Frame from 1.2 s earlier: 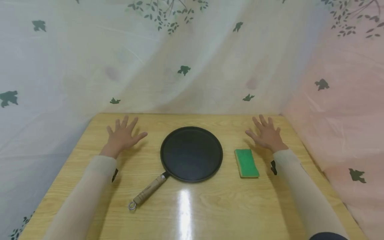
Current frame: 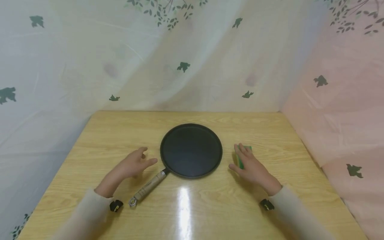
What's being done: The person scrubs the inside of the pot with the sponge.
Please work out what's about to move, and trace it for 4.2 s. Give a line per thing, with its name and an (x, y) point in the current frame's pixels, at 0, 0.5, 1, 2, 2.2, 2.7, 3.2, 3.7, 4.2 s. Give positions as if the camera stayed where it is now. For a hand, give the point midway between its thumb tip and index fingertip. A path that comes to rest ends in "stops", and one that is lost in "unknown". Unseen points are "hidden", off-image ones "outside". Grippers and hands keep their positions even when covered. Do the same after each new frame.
green and yellow sponge: (244, 159) (244, 157) (236, 154) (221, 150) (221, 151) (219, 157) (216, 162) (212, 167) (204, 172)
left hand: (153, 154) (159, 176) (157, 180) stops
right hand: (233, 155) (235, 158) (234, 153) (220, 155) (220, 156) (220, 162) (216, 165) (213, 169) (207, 173)

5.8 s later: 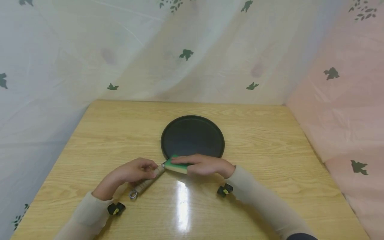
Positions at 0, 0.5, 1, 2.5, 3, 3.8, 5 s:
green and yellow sponge: (177, 165) (170, 161) (164, 156) (160, 134) (164, 127) (176, 121) (196, 116)
right hand: (180, 165) (171, 162) (164, 156) (158, 132) (162, 126) (175, 126) (194, 124)

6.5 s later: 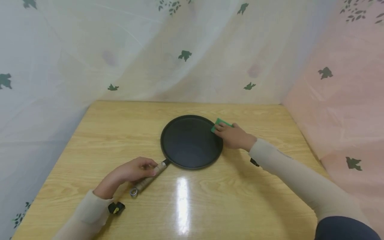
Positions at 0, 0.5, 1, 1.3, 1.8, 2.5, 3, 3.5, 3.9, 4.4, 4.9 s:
green and yellow sponge: (221, 127) (223, 135) (223, 142) (221, 149) (216, 157) (207, 162) (199, 163) (187, 162) (180, 160) (171, 158) (162, 150)
right hand: (219, 135) (221, 141) (223, 150) (222, 155) (216, 162) (207, 168) (201, 168) (189, 166) (181, 164) (173, 159) (163, 150)

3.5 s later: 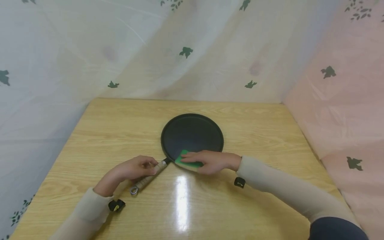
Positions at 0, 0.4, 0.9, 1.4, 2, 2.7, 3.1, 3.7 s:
green and yellow sponge: (188, 161) (181, 159) (172, 157) (163, 148) (159, 137) (163, 128) (166, 123) (179, 118)
right hand: (189, 164) (182, 162) (173, 158) (164, 148) (160, 135) (162, 126) (166, 121) (176, 122)

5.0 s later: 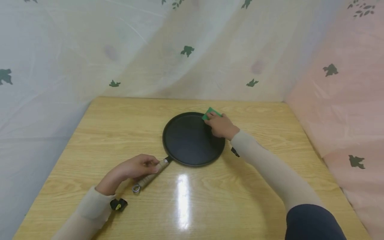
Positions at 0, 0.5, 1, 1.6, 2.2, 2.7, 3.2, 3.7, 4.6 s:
green and yellow sponge: hidden (219, 121) (226, 130) (223, 146) (210, 158) (199, 159) (186, 155) (175, 146) (174, 131)

